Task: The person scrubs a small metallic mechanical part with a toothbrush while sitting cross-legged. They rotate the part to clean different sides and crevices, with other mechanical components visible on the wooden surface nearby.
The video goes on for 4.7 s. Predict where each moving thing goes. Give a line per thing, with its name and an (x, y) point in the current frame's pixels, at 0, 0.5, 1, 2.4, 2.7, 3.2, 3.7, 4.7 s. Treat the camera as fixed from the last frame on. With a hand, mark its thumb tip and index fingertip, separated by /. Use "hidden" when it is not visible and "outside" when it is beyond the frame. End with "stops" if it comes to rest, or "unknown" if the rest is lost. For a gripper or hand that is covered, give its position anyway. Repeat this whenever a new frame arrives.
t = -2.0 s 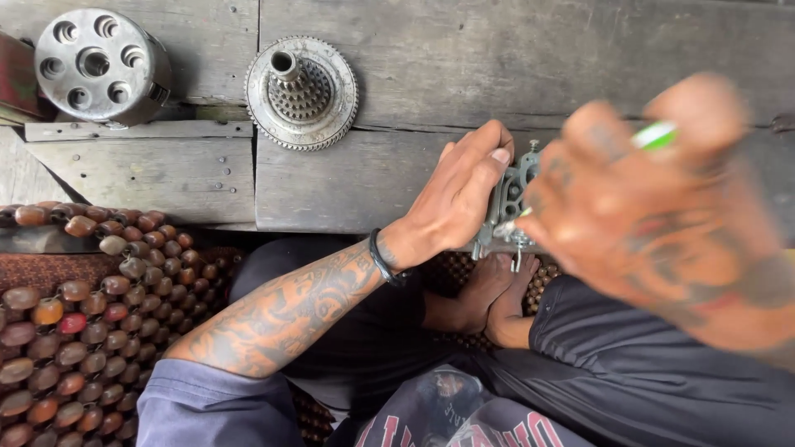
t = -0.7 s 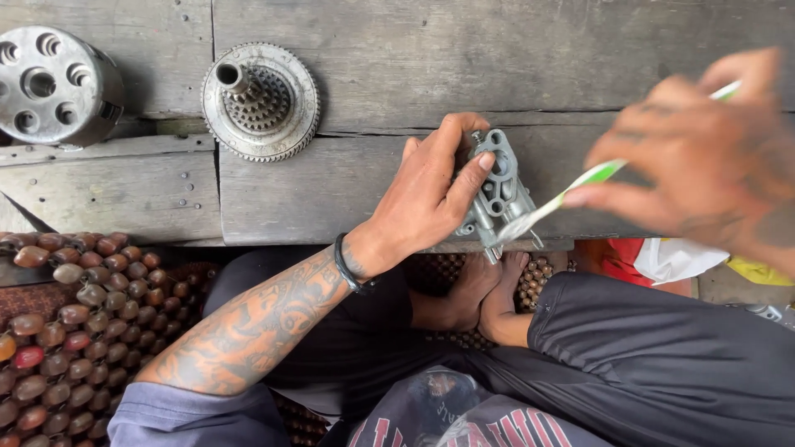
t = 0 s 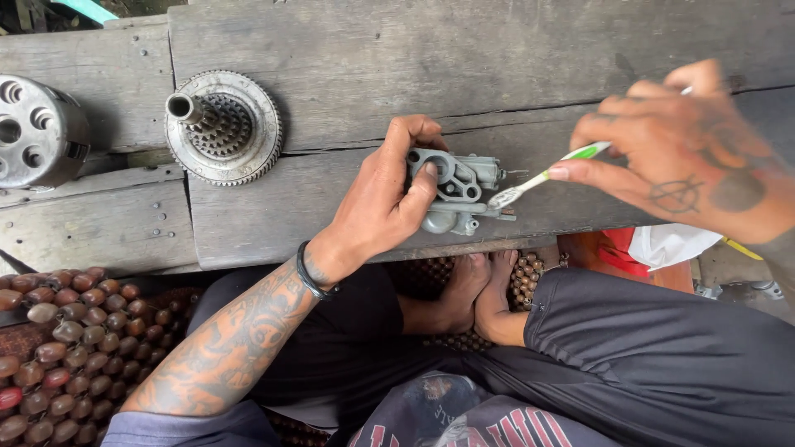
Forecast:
green and white toothbrush: (571, 159) (580, 166) (571, 161) (536, 221) (544, 216) (524, 201) (563, 132) (523, 164)
left hand: (426, 173)/(434, 132) (418, 174)/(434, 135) (416, 173)/(431, 128) (413, 167)/(419, 146) (415, 169)/(422, 142) (413, 167)/(430, 153) (409, 186)/(438, 147) (438, 228)/(436, 156)
right hand: (569, 173)/(594, 161) (566, 185)/(579, 178) (556, 184)/(576, 180) (554, 225)/(576, 232) (565, 218)/(592, 233) (544, 213)/(549, 203) (561, 146)/(585, 136) (524, 173)/(531, 157)

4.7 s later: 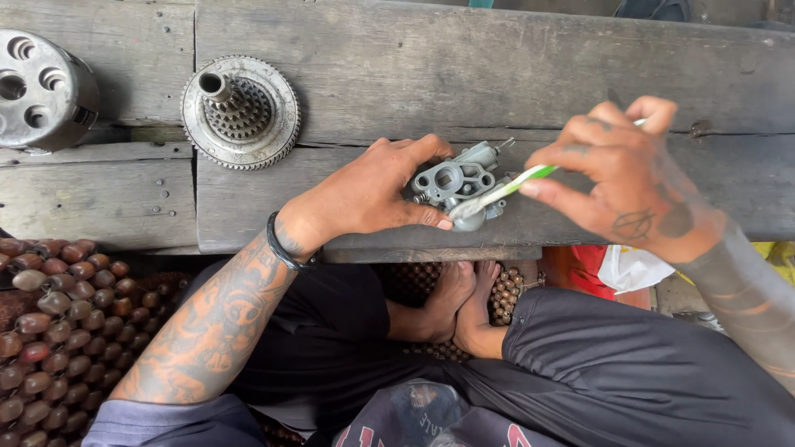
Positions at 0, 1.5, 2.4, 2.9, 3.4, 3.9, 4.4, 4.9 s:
gray metal carburetor: (460, 185) (462, 187) (438, 198) (431, 180) (443, 176) (445, 133) (423, 148) (428, 152)
green and white toothbrush: (532, 175) (541, 163) (528, 161) (542, 148) (565, 134) (597, 101) (547, 131) (568, 116)
left hand: (446, 230)/(450, 159) (418, 216)/(453, 151) (405, 221)/(436, 176) (405, 203)/(438, 151) (416, 204)/(454, 112) (430, 167)/(412, 104) (428, 187)/(375, 162) (439, 204)/(360, 205)
right hand: (532, 184)/(539, 169) (535, 170)/(542, 145) (524, 162)/(530, 141) (520, 148)/(539, 126) (543, 133)/(561, 102) (578, 112)/(592, 104) (542, 144)/(546, 137) (566, 129)/(575, 121)

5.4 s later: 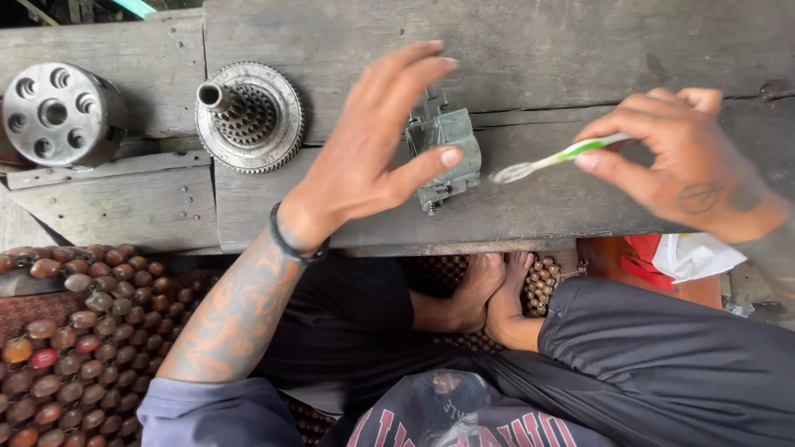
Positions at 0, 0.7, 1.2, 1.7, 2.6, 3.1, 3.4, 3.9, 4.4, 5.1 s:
green and white toothbrush: (578, 150) (577, 128) (532, 156) (557, 148) (564, 121) (552, 143) (569, 120) (575, 120) (571, 122) (556, 130)
left hand: (454, 153)/(449, 78) (463, 155)/(462, 118) (458, 144)/(453, 126) (452, 138)/(453, 126) stops
right hand: (585, 162)/(583, 154) (574, 134)/(575, 119) (538, 161)/(533, 147) (562, 132)/(565, 115) (560, 128)/(560, 116) (554, 142)/(554, 128) (560, 130)/(561, 115) (566, 127)/(569, 112) (562, 128)/(563, 116) (547, 135)/(551, 122)

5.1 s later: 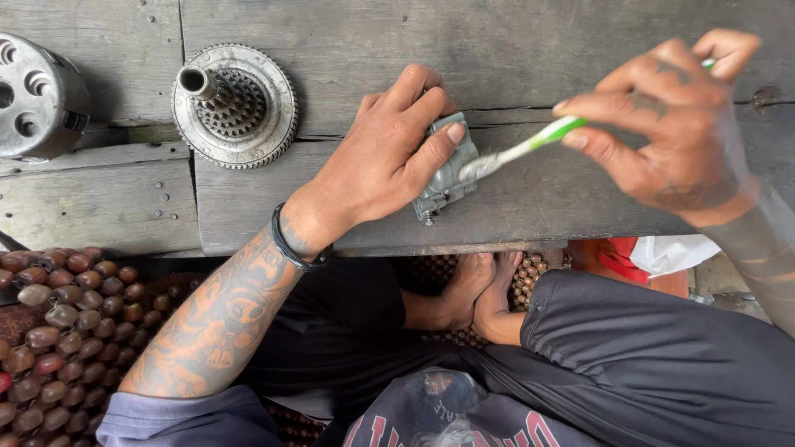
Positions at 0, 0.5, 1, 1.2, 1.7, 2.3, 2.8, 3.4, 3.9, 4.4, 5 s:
green and white toothbrush: (559, 129) (557, 127) (548, 133) (555, 124) (549, 130) (570, 106) (571, 113) (549, 117) (537, 114) (541, 101) (539, 107)
left hand: (455, 132)/(452, 128) (451, 125)/(453, 135) (453, 124)/(454, 135) (453, 126)/(454, 137) (451, 121)/(454, 134) (452, 122)/(453, 134) (452, 122)/(453, 133) (447, 119)/(451, 135) (451, 211)/(444, 117) (452, 205)/(446, 117) (451, 203)/(445, 118)
right hand: (550, 134)/(554, 120) (536, 139)/(561, 117) (535, 138)/(560, 119) (541, 130)/(567, 111) (532, 140)/(556, 120) (544, 126)/(566, 107) (543, 135)/(564, 112) (536, 123)/(560, 105) (526, 121)/(539, 115) (532, 112)/(535, 112) (529, 118)/(536, 116)

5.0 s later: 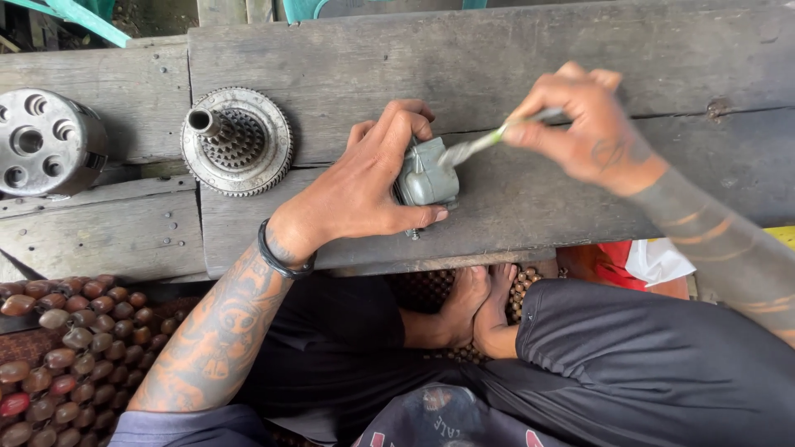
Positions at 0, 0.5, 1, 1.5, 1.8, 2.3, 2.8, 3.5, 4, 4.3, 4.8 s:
green and white toothbrush: (512, 128) (510, 112) (497, 121) (490, 133) (486, 148) (499, 152) (511, 127) (484, 121) (474, 118) (472, 149) (519, 79)
left hand: (436, 218)/(425, 141) (435, 217)/(428, 141) (436, 218)/(426, 142) (434, 218)/(423, 144) (436, 220)/(426, 144) (435, 221)/(425, 145) (437, 236)/(428, 145) (437, 249)/(434, 149) (437, 247)/(438, 148) (439, 249)/(438, 148) (444, 244)/(434, 142)
right hand: (504, 139)/(510, 136) (502, 132)/(507, 127) (493, 130)/(504, 126) (483, 137)/(497, 131) (482, 153)/(491, 145) (495, 162)/(502, 155) (495, 143)/(510, 132) (476, 143)/(502, 116) (466, 128)/(492, 104) (470, 159)/(492, 126) (513, 96)/(524, 80)

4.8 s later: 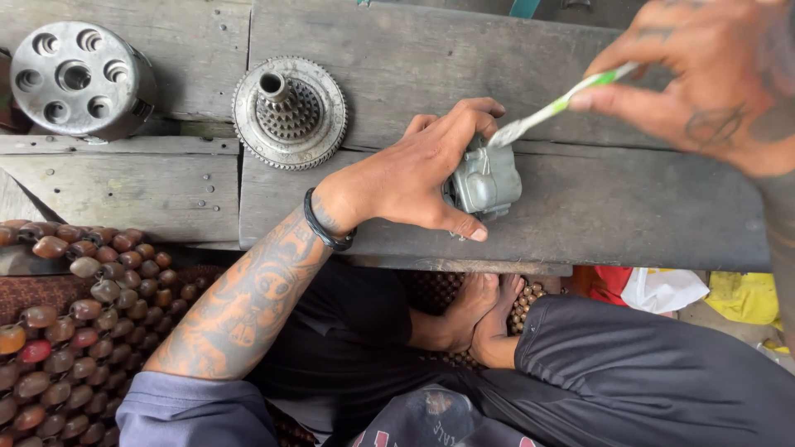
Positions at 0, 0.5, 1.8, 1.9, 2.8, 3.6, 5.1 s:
gray metal carburetor: (484, 181) (482, 186) (493, 171) (495, 170) (497, 171) (501, 168) (482, 167)
green and white toothbrush: (585, 87) (582, 121) (591, 126) (583, 127) (626, 91) (609, 145) (655, 115)
left hand: (482, 243)/(489, 139) (449, 221)/(482, 128) (478, 212)/(461, 143) (477, 213)/(461, 144) (462, 204)/(468, 139) (467, 215)/(455, 174) (431, 151)/(431, 133)
right hand: (576, 104)/(590, 89) (573, 135)/(587, 120) (569, 128)/(587, 112) (565, 127)/(586, 110) (604, 102)/(633, 75) (602, 146)/(618, 124) (657, 119)/(669, 116)

